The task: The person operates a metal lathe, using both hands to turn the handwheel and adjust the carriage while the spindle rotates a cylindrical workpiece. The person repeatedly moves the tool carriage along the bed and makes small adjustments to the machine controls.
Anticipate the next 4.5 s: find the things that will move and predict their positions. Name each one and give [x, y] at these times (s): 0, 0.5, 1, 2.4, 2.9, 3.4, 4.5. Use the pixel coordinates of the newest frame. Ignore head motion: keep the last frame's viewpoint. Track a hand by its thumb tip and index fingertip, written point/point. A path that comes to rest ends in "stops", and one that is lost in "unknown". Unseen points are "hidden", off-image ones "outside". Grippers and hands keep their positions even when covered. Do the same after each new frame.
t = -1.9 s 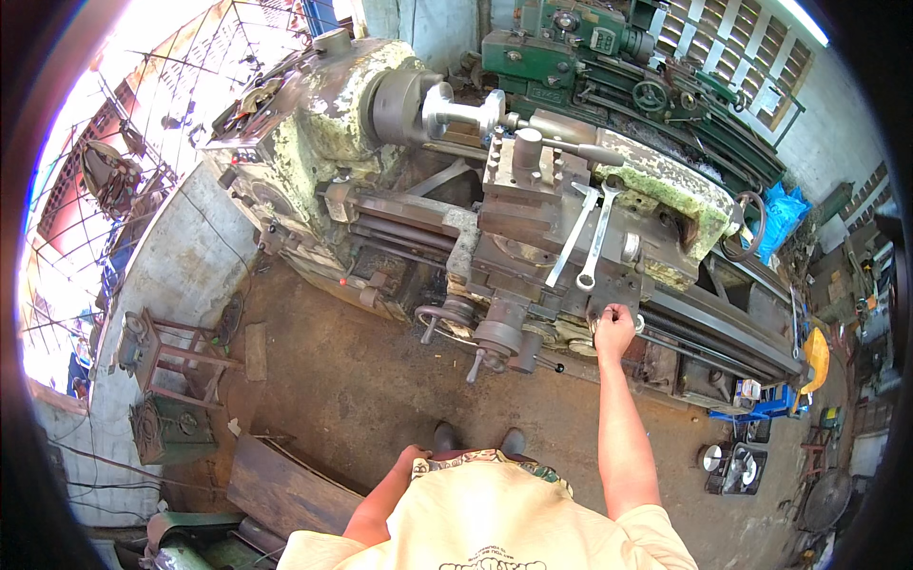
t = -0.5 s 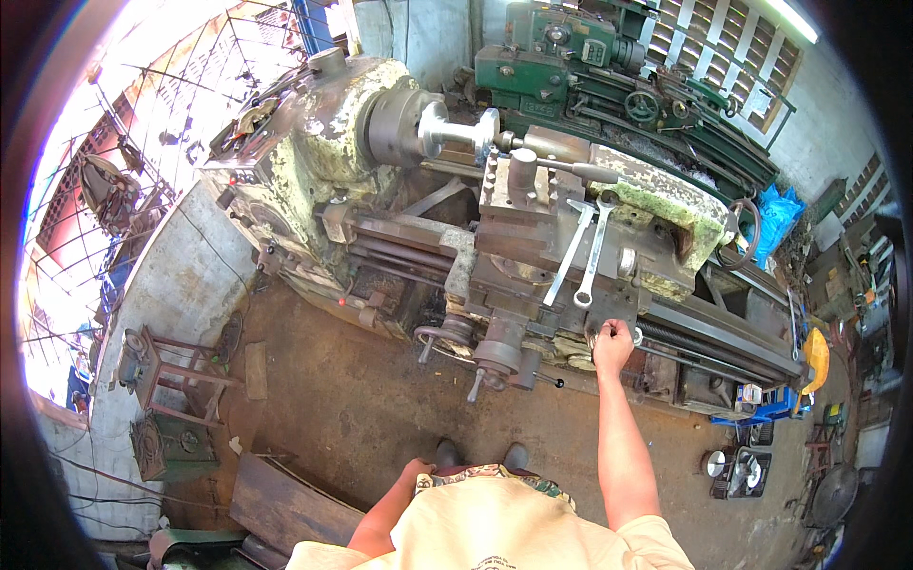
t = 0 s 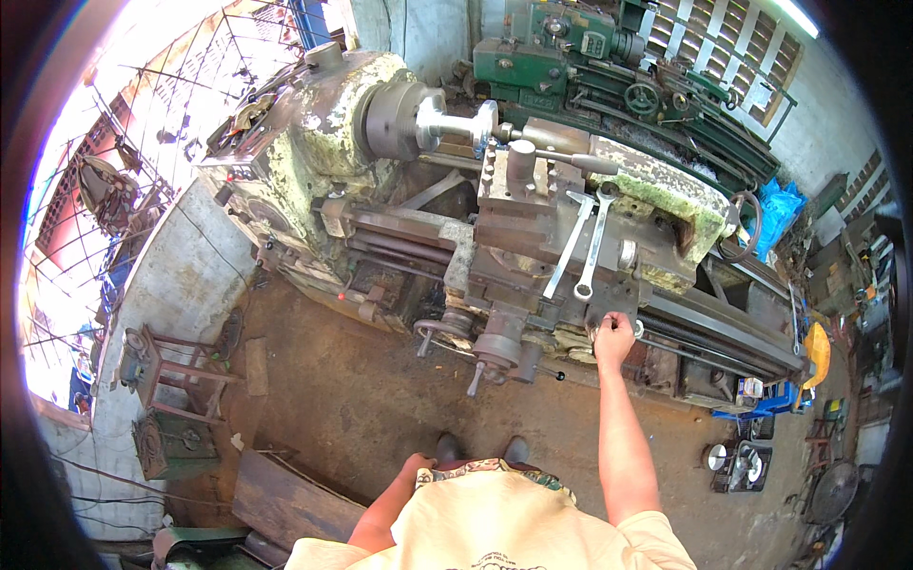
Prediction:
left hand: [437, 462]/[430, 463] [435, 465]/[427, 465] [435, 465]/[428, 465] [436, 458]/[428, 455] [438, 364]/[425, 352] [471, 338]/[420, 319] [464, 342]/[413, 323]

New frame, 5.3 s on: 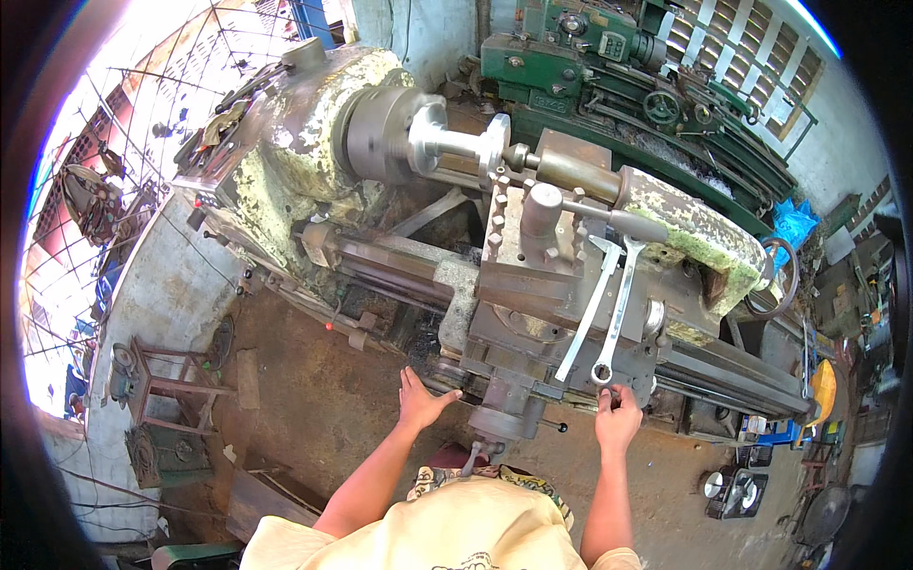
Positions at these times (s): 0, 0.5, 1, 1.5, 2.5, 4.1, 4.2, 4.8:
control lever with orange-tipped grip: [615, 400] [614, 401] [611, 424] stops
right hand: [606, 393]/[614, 390] [607, 393]/[614, 391] [556, 429]/[559, 424] [570, 416]/[561, 420] [638, 430]/[639, 431] [587, 416]/[592, 413] [571, 421]/[575, 417] [495, 426]/[514, 410]

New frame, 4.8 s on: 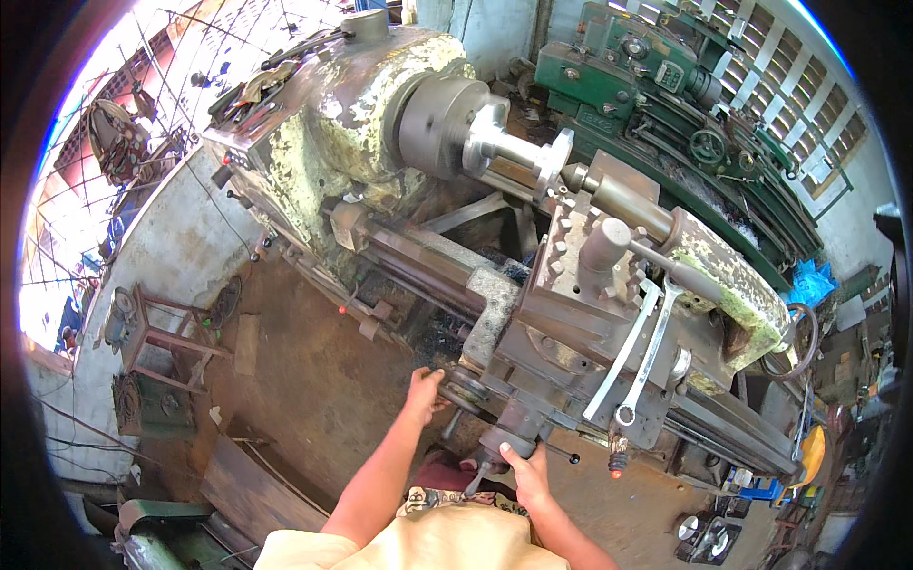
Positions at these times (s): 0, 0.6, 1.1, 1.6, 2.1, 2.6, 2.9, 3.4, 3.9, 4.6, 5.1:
control lever with orange-tipped grip: [618, 463] [618, 463] [618, 463] [618, 463] [618, 463] [618, 463] [618, 463] [618, 463] [618, 463] [599, 455] [630, 442]
left hand: [440, 370]/[434, 372] [448, 382]/[444, 388] [458, 387]/[449, 390] [453, 385]/[445, 389] [450, 384]/[433, 381] [450, 387]/[411, 378] [447, 385]/[410, 374] [448, 383]/[407, 370] [448, 379]/[418, 371] [447, 379]/[428, 377] [447, 382]/[411, 371]
right hand: [504, 446]/[522, 431] [502, 446]/[525, 428] [501, 449]/[526, 428] [522, 462]/[504, 437] [528, 455]/[511, 440] [573, 454]/[568, 458] [569, 454]/[561, 461] [561, 445]/[553, 452] [657, 455]/[656, 455] [612, 436]/[601, 439] [628, 428]/[626, 431]

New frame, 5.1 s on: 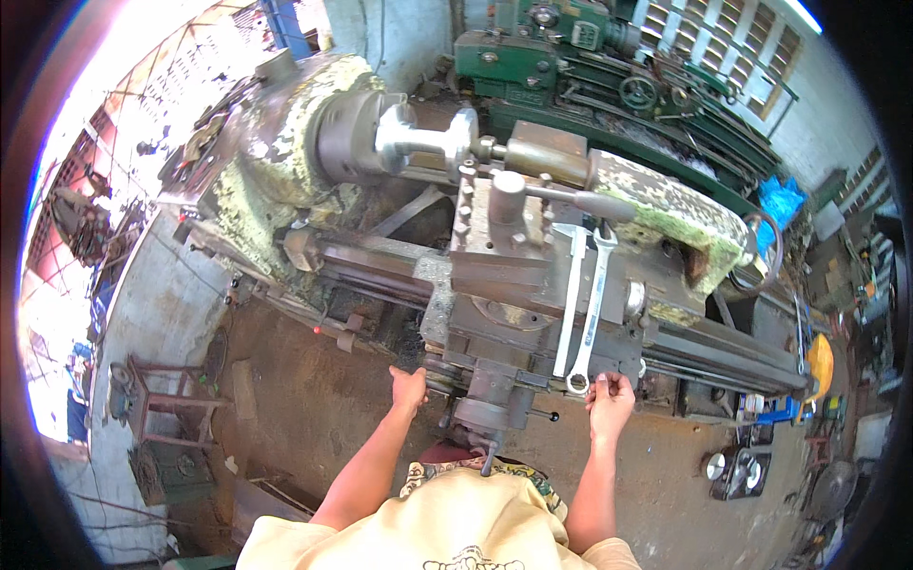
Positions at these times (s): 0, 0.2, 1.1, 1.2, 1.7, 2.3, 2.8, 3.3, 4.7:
control lever with orange-tipped grip: [609, 388] [611, 384] [611, 380] [612, 380] [611, 378] [620, 381] [622, 381] [623, 375] [624, 373]
left hand: [421, 371]/[388, 370] [423, 371]/[392, 373] [422, 372]/[389, 375] [422, 371]/[390, 376] [427, 372]/[384, 370] [451, 392]/[396, 368] [331, 516]/[331, 525] [411, 444]/[408, 439] [403, 509]/[399, 506]
right hand: [602, 374]/[600, 377] [602, 374]/[603, 376] [599, 370]/[601, 371] [600, 371]/[602, 371] [601, 370]/[603, 370] [611, 370]/[612, 370] [616, 369]/[614, 368] [615, 366]/[614, 365] [629, 355]/[628, 355]

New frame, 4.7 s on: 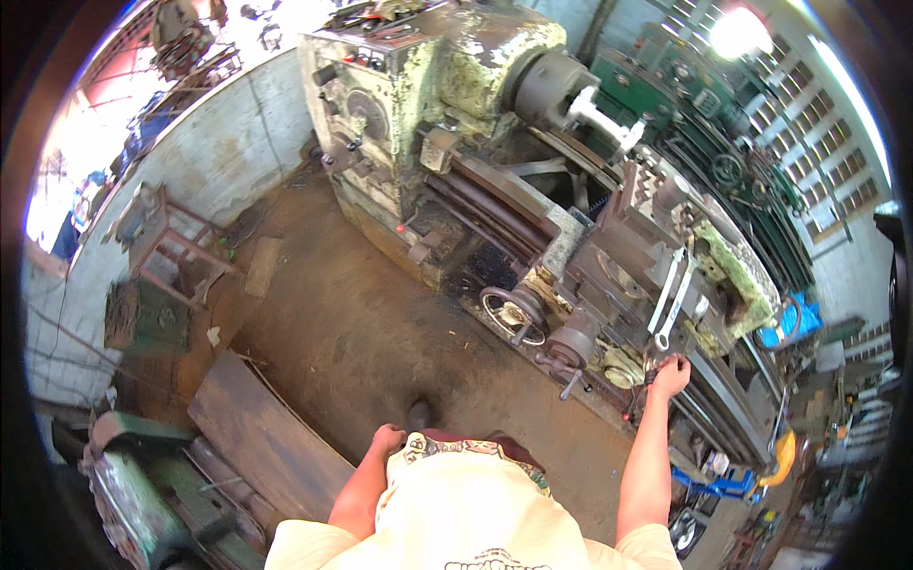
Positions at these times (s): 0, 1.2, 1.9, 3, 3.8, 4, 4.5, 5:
silver combination wrench: [678, 301] [679, 300] [565, 291] [565, 260] [688, 327] [681, 306] [677, 297] [677, 297]
left hand: [404, 434]/[397, 431] [371, 439]/[370, 441] [374, 404]/[370, 401] [357, 418]/[355, 417] [383, 400]/[380, 399] [384, 401]/[380, 398] [404, 439]/[401, 440] [489, 352]/[476, 333]
right hand: [674, 354]/[673, 354] [665, 314]/[662, 319] [559, 313]/[550, 308] [557, 280]/[550, 285] [668, 346]/[662, 355] [667, 319]/[661, 322] [665, 337]/[658, 339] [647, 352]/[648, 351]

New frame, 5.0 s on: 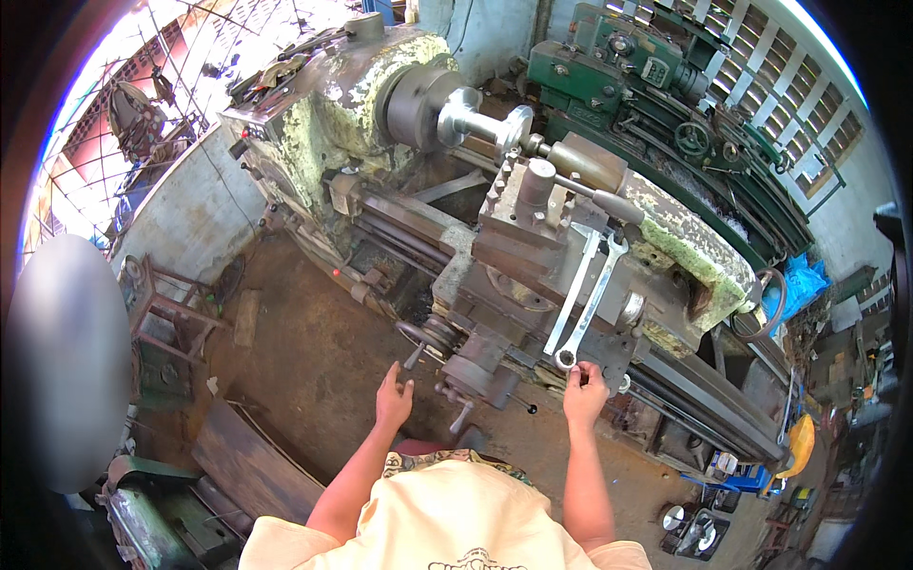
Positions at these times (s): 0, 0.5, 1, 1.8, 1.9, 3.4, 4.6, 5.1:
control lever with orange-tipped grip: [583, 378] [581, 377] [586, 376] [588, 373] [588, 373] [588, 405] [567, 391] [567, 391]
left hand: [410, 383]/[397, 366] [411, 367]/[404, 360] [414, 364]/[408, 358] [411, 365]/[407, 361] [410, 365]/[407, 361] [410, 366]/[408, 369] [409, 423]/[403, 423] [420, 444]/[410, 439]
right hand: [577, 368]/[580, 366] [575, 368]/[579, 365] [579, 365]/[584, 362] [578, 368]/[584, 368] [578, 369]/[584, 369] [592, 413]/[599, 410] [542, 496]/[540, 494] [536, 474]/[534, 473]

